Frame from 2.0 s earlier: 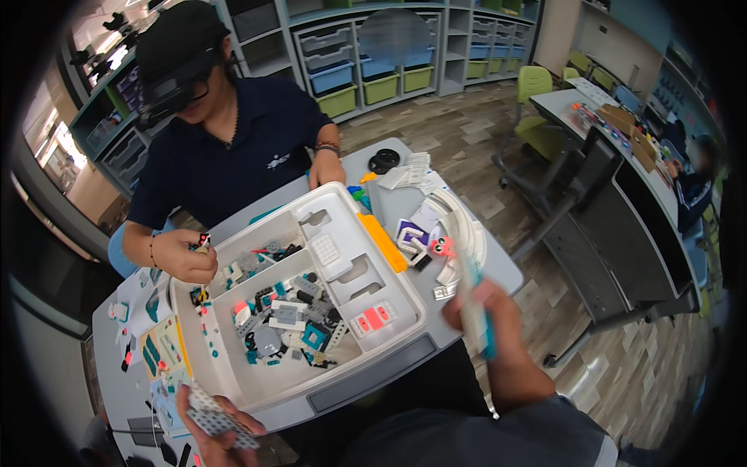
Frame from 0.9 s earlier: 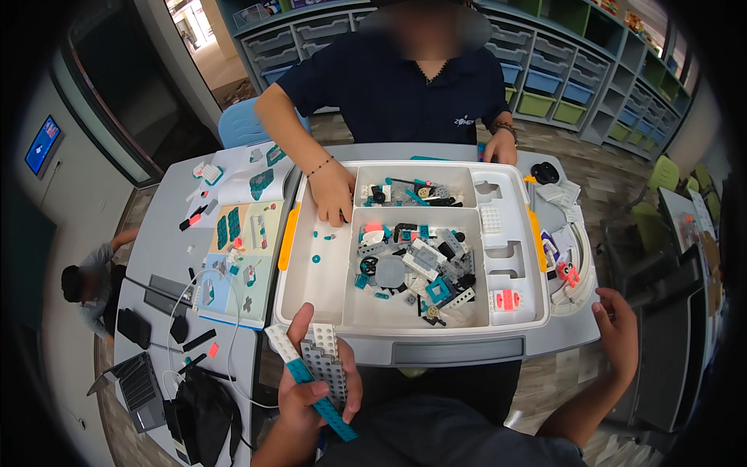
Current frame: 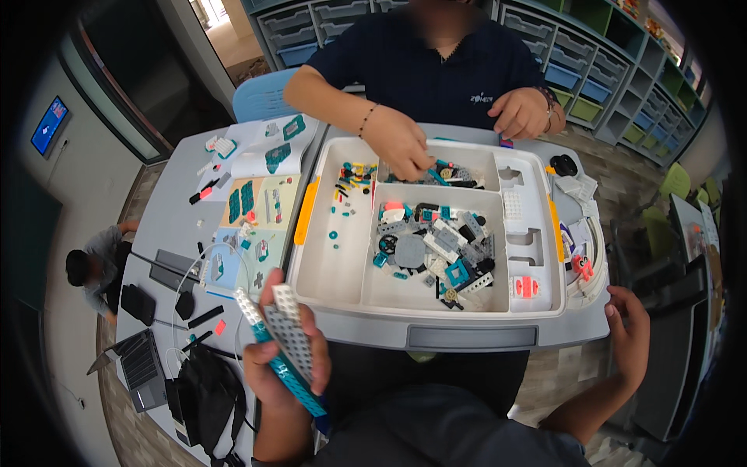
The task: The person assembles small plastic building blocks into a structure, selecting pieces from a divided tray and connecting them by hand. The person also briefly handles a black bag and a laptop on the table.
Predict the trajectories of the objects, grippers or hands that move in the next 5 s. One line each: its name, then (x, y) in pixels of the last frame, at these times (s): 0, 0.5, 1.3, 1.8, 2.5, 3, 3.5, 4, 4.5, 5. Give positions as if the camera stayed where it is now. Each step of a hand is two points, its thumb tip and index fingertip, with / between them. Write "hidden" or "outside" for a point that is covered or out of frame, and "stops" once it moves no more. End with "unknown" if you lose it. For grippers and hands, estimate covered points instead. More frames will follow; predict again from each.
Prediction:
grey and white studded plates: (291, 329) (149, 358) (151, 392) (157, 393) (210, 376) (218, 364) (236, 347) (246, 353) (251, 348) (258, 352)
long teal and white plates: (278, 360) (168, 375) (175, 415) (178, 417) (231, 389) (243, 381) (276, 375) (262, 348) (280, 352) (276, 341)
long black studded plate: (205, 316) (205, 316) (205, 316) (204, 313) (253, 374) (265, 352) (263, 347) (279, 346) (281, 336) (276, 340)
left hand: (264, 341)/(269, 267) (150, 353)/(139, 325) (152, 402)/(144, 380) (157, 401)/(153, 378) (232, 372)/(214, 348) (220, 355)/(227, 336) (244, 343)/(242, 328) (262, 352)/(256, 335) (273, 348)/(271, 339) (274, 344)/(274, 331)
right hand: (609, 309)/(612, 291) (583, 307)/(581, 290) (243, 299)/(239, 285) (218, 310)/(218, 303) (258, 380)/(258, 364) (282, 363)/(280, 352) (285, 363)/(278, 352) (285, 366)/(288, 356) (298, 346)/(293, 345) (290, 355)/(283, 334)

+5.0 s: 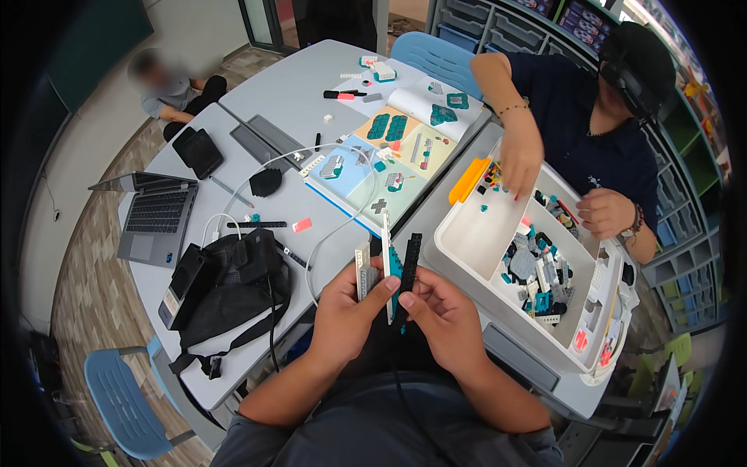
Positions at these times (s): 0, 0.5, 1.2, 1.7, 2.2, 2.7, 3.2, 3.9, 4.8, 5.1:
grey and white studded plates: (363, 276) (375, 276) (355, 264) (351, 274) (180, 279) (187, 281) (199, 275) (194, 262) (266, 174) (248, 147)
long teal and white plates: (392, 274) (406, 277) (383, 256) (370, 263) (192, 264) (200, 281) (216, 280) (219, 278) (263, 202) (267, 171)
long black studded plate: (409, 274) (419, 269) (396, 252) (382, 262) (196, 256) (209, 280) (227, 277) (211, 246) hidden hidden
long black beam: (257, 224) (257, 224) (257, 224) (257, 224) (257, 224) (285, 240) (292, 210) (251, 257) (277, 202) (288, 200)
black octagonal plate: (265, 182) (265, 182) (265, 182) (265, 182) (265, 182) (265, 182) (265, 182) (265, 182) (318, 166) (340, 177)
left hand: (393, 277)/(393, 264) (405, 285)/(406, 268) (383, 261)/(385, 248) (380, 270)/(375, 256) (186, 265)/(196, 253) (199, 266)/(202, 252) (227, 266)/(220, 255) (230, 252)/(219, 247) (280, 201)/(265, 180) (281, 160)/(271, 154)
right hand: (406, 296)/(402, 272) (415, 301)/(417, 286) (399, 299)/(416, 262) (395, 303)/(403, 271) (291, 228)/(285, 216) (306, 259)/(313, 249) (304, 234)/(313, 232) (257, 237)/(263, 219) (314, 163)/(328, 155) (342, 178)/(347, 167)

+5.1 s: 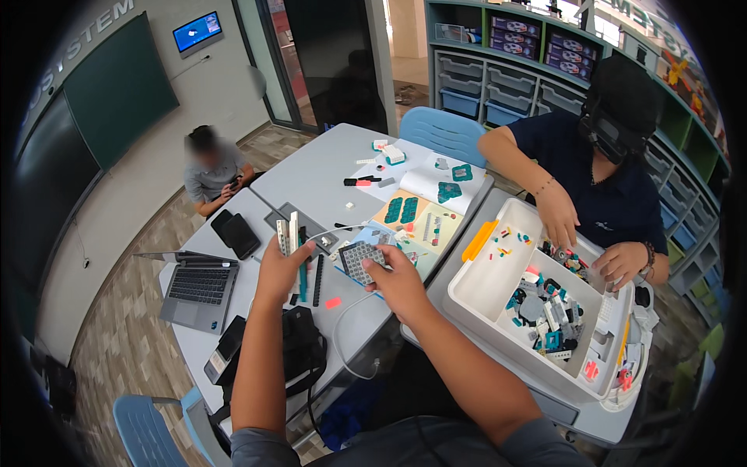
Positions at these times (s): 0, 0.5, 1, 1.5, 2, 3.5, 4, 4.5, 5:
grey and white studded plates: (282, 237) (367, 317) (467, 258) (495, 261) (497, 265) (489, 285) (477, 291) stops
long teal and white plates: (300, 259) (390, 325) (474, 289) (485, 288) (495, 294) stops
long black studded plate: hidden (393, 316) (449, 299) (490, 285) hidden hidden hidden (502, 294) (502, 294)
black octagonal plate: (362, 262) (448, 336) (488, 388) (497, 402) (494, 398) (482, 402) (485, 396) (486, 404) (480, 401)
left hand: (311, 248)/(302, 242) (379, 314)/(387, 301) (482, 270)/(469, 263) (495, 275)/(479, 271) (499, 282)/(490, 276) (488, 284)/(477, 282) (481, 256)/(486, 240) (486, 268)/(487, 266) (468, 275)/(467, 273)
right hand: (363, 262)/(367, 251) (461, 340)/(456, 314) (499, 393)/(498, 362) (505, 406)/(503, 380) (501, 404)/(499, 378) (493, 407)/(489, 382) (497, 403)/(494, 376) (496, 409)/(492, 383) (489, 404)/(486, 379)

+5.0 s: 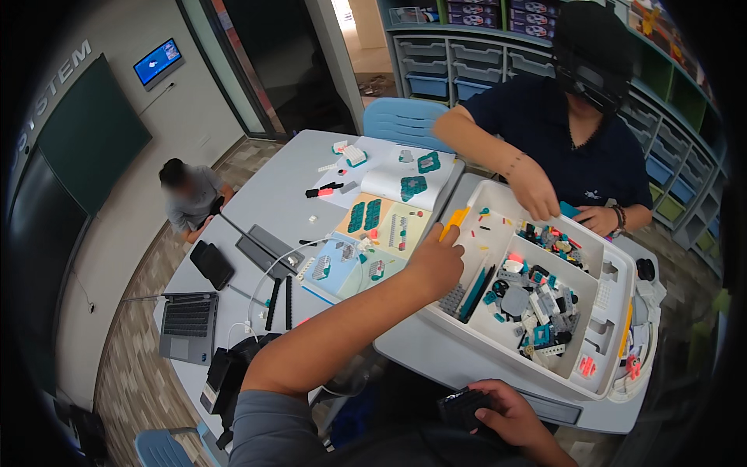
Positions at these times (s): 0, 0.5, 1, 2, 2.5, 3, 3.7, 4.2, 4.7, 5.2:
black octagonal plate: (465, 410) (438, 385) (433, 374) (303, 304) stops
white and teal motor block: (355, 155) (355, 155) (351, 170) (294, 257) (478, 393) (608, 355) (616, 310) (592, 329) (622, 329) (610, 332)
left hand: (444, 274)/(444, 271) (323, 177)/(315, 175) (366, 166)/(355, 162) (298, 256)/(294, 222) (455, 409)/(473, 357) (569, 391)/(606, 346) (605, 292)/(610, 288) (578, 294)/(576, 274) (619, 343)/(610, 318) (594, 342)/(612, 319)
right hand: (474, 414)/(470, 387) (450, 386)/(442, 362) (444, 374)/(433, 358) (337, 325)/(342, 289) (477, 406)/(485, 367) (596, 389)/(624, 340) (622, 334)/(638, 309) (596, 348)/(607, 321) (598, 370)/(624, 346) (610, 357)/(631, 323)

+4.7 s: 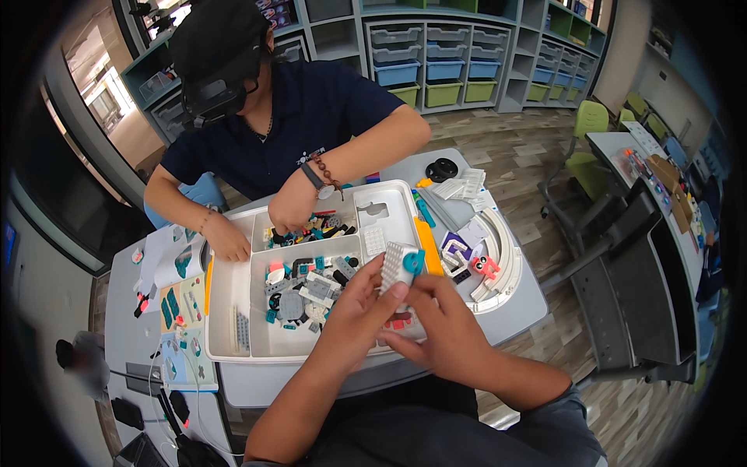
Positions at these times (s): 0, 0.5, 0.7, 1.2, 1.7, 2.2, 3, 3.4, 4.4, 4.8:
white and teal motor block: (403, 269) (405, 273) (396, 278) (402, 276) (401, 277) (402, 277) (416, 321) (418, 273) (393, 277) (397, 279)
left hand: (401, 288)/(392, 262) (394, 293)/(401, 258) (384, 299)/(386, 267) (383, 292)/(383, 267) (381, 293)/(381, 269) (381, 294)/(382, 269) (399, 341)/(397, 300) (367, 286)/(368, 265) (402, 302)/(388, 257) (391, 301)/(390, 260)
right hand: (397, 327)/(405, 291) (423, 295)/(419, 251) (411, 302)/(402, 260) (414, 297)/(407, 260) (421, 295)/(411, 268) (418, 302)/(404, 260) (436, 336)/(434, 289) (432, 298)/(430, 257) (425, 324)/(431, 282) (424, 299)/(412, 261)

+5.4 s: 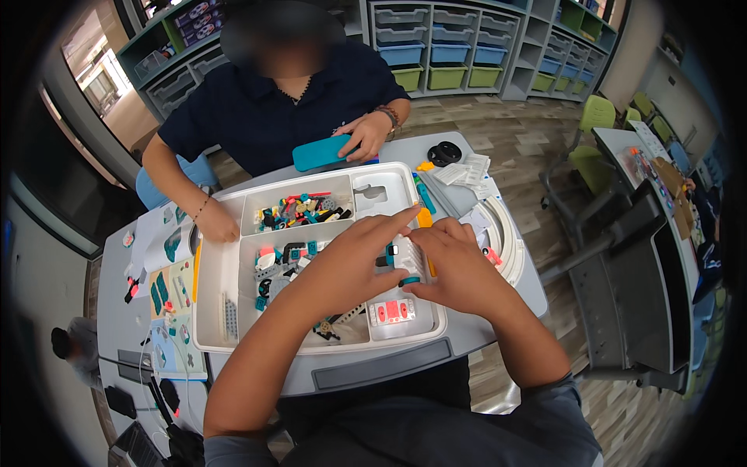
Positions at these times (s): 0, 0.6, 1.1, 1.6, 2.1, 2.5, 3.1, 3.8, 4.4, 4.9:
white and teal motor block: (404, 259) (455, 241) (432, 251) (396, 262) (375, 190) (408, 222) (385, 263) (390, 265) (392, 265) (400, 247)
left hand: (406, 279)/(417, 219) (365, 239)/(362, 212) (354, 266)/(367, 248) (379, 283)/(370, 245) (337, 287)/(332, 261) (344, 306)/(333, 268) (375, 279)/(366, 241) (385, 280)/(395, 247) (378, 289)/(386, 251) (382, 272)/(391, 220)
right hand: (411, 291)/(407, 237) (471, 211)/(442, 226) (438, 283)/(414, 248) (398, 301)/(387, 243) (381, 206)/(370, 174) (411, 204)/(400, 215) (398, 279)/(395, 267) (418, 288)/(411, 246) (419, 284)/(416, 247) (426, 281)/(409, 227)

